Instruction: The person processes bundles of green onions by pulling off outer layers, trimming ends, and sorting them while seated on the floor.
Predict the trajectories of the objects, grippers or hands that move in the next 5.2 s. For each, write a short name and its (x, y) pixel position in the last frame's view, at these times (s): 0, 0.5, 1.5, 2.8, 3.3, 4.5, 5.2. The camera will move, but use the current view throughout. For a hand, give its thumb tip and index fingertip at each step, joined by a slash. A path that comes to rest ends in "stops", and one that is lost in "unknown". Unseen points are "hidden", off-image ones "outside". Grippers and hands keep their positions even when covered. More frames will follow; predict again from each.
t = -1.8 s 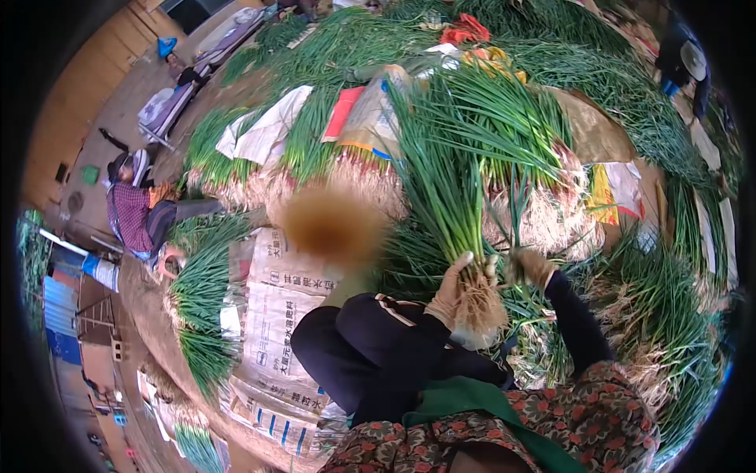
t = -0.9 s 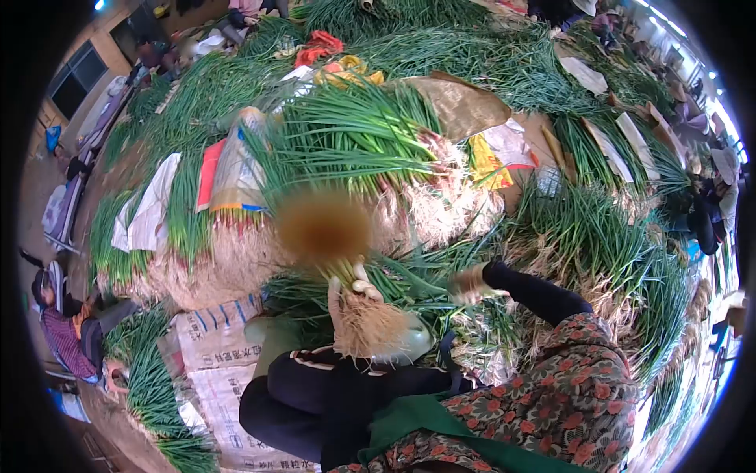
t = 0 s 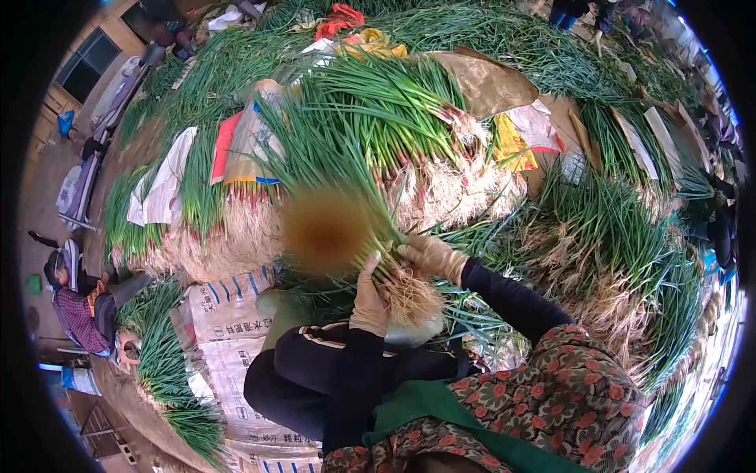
large bunch of green onions: (354, 231) (355, 233) (349, 223) (339, 225) (324, 212) (335, 227) (328, 221)
left hand: (377, 252)/(390, 247) (381, 259)/(394, 254) (371, 251)/(393, 243) (337, 276)/(355, 263) (339, 257)/(362, 235) (339, 266)/(358, 245) (336, 255)/(357, 235)
right hand: (401, 256)/(397, 247) (390, 230)/(385, 228) (415, 179)/(414, 167) (379, 200)/(370, 196) (455, 112)/(456, 109) (428, 295)/(432, 295) (432, 156)/(431, 146)

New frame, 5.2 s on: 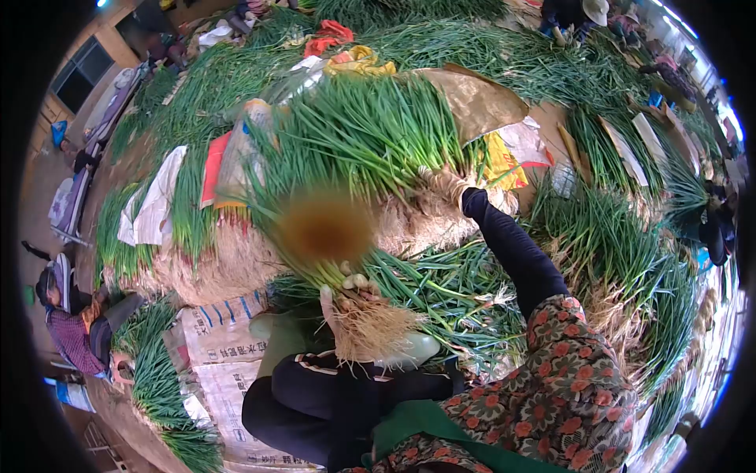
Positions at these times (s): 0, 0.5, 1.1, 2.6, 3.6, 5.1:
large bunch of green onions: (321, 254) (342, 254) (344, 259) (338, 267) (345, 261) (326, 257)
left hand: (330, 288)/(350, 268) (361, 279)/(385, 266) (363, 281)/(384, 268) (366, 285)/(378, 278) (365, 281)/(386, 272) (329, 296)/(355, 274)
right hand: (423, 180)/(422, 169) (445, 178)/(447, 174) (416, 198)/(414, 194) (441, 211)/(437, 204) (394, 188)/(405, 185) (421, 300)/(426, 294)

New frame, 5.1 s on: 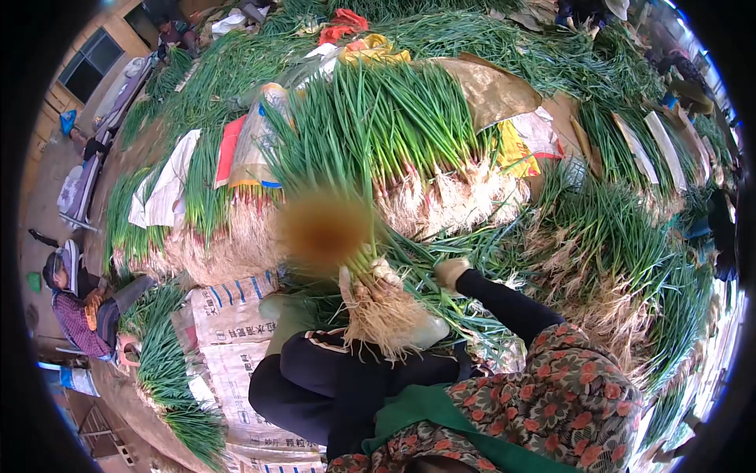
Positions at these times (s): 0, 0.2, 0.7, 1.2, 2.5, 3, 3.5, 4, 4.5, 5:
large bunch of green onions: (343, 231) (345, 229) (354, 229) (367, 239) (333, 224) (342, 226) (353, 223) (361, 234) (348, 218) (344, 220)
left hand: (344, 270)/(370, 248) (345, 271)/(371, 251) (362, 264)/(394, 255) (383, 258)/(409, 254) (368, 268)/(394, 253) (368, 259)/(391, 249) (392, 262)/(404, 265) (381, 264)/(403, 261) (360, 264)/(389, 245) (370, 263)/(397, 250)
right hand: (432, 282)/(438, 276) (411, 247)/(406, 239) (447, 163)/(455, 156) (437, 224)/(431, 214) (573, 226)/(581, 226) (442, 162)/(450, 158) (403, 245)/(400, 241) (406, 247)/(401, 256) (431, 184)/(437, 179) (437, 227)/(436, 218)

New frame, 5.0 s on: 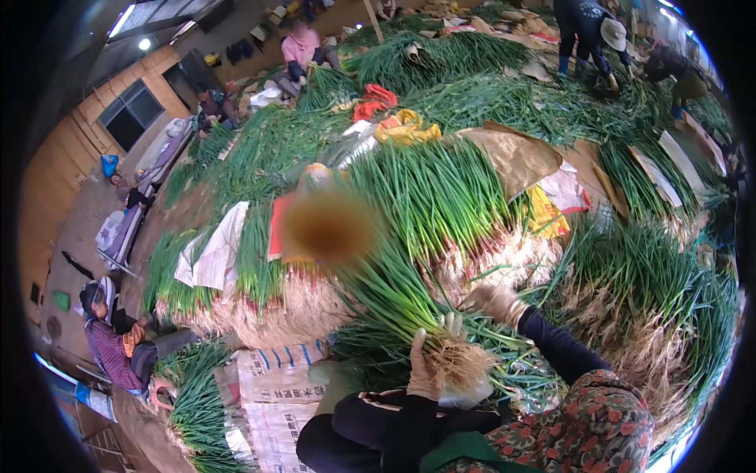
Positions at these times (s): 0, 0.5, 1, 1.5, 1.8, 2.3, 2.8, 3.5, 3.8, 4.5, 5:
large bunch of green onions: (396, 296) (395, 292) (391, 314) (397, 302) (400, 304) (410, 303) (409, 305) (409, 312) (414, 302) (432, 282) (443, 247)
small handful of thin green onions: hidden hidden hidden hidden hidden hidden hidden hidden (564, 276) (560, 275) (624, 241)
left hand: (420, 331)/(443, 319) (422, 340)/(452, 328) (428, 334)/(442, 330) (415, 331)/(441, 319) (420, 329)/(448, 315) (420, 329)/(445, 316) (429, 327)/(447, 318) (426, 330)/(444, 323) (434, 334)/(452, 329) (450, 316)/(468, 310) (455, 279)/(472, 267)
right hand: (477, 296)/(476, 287) (470, 210)/(468, 189) (360, 290)/(352, 273) (464, 252)/(476, 247) (483, 273)/(487, 267) (481, 233)/(484, 227) (450, 297)/(449, 297) (445, 298)/(444, 300) (475, 313)/(477, 311) (542, 304)/(543, 303) (616, 264)/(614, 267)

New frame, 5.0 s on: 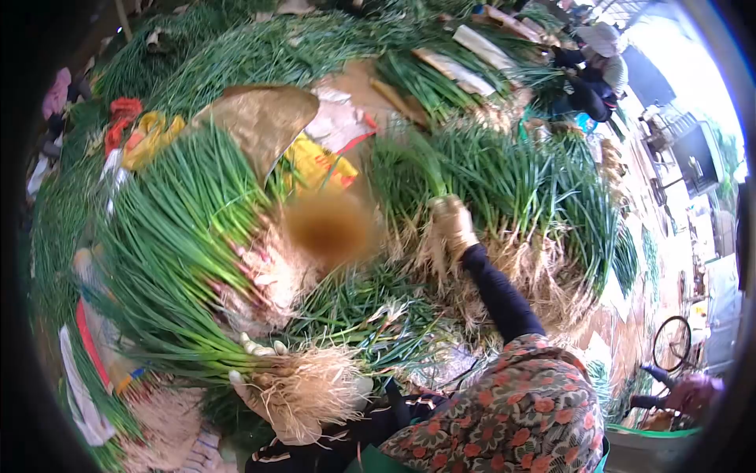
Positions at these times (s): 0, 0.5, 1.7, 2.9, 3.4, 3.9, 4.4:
large bunch of green onions: (195, 343) (224, 402) (205, 413) (229, 396) (226, 398) (228, 398) (234, 391)
left hand: (232, 373)/(242, 337) (259, 413)/(272, 385) (245, 432)/(248, 406) (253, 418)/(264, 394) (249, 414)/(259, 393) (248, 414)/(265, 388) (256, 407)/(268, 382)
right hand: (435, 204)/(433, 207) (415, 254)/(408, 247) (296, 349)/(292, 342) (309, 351)/(311, 338) (251, 332)/(255, 315) (252, 325)/(250, 303) (314, 383)/(307, 386)

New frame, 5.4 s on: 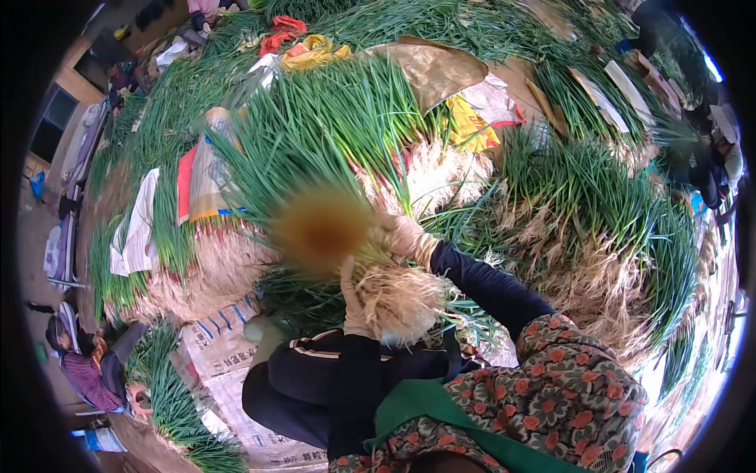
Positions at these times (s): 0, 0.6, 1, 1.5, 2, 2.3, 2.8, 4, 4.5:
large bunch of green onions: (334, 234) (315, 234) (304, 241) (340, 233) (334, 234) (316, 233) (324, 236) (335, 234) (329, 211)
left hand: (349, 253)/(369, 246) (318, 261)/(345, 244) (328, 260)/(359, 244) (349, 255)/(375, 245) (342, 257)/(369, 248) stops
right hand: (371, 231)/(368, 221) (372, 258)/(365, 253) (437, 271)/(439, 268) (403, 256)/(401, 256) (389, 230)/(379, 228) (390, 269)/(391, 263) (385, 247)/(387, 236) (375, 232)/(375, 235) (402, 245)/(392, 246)

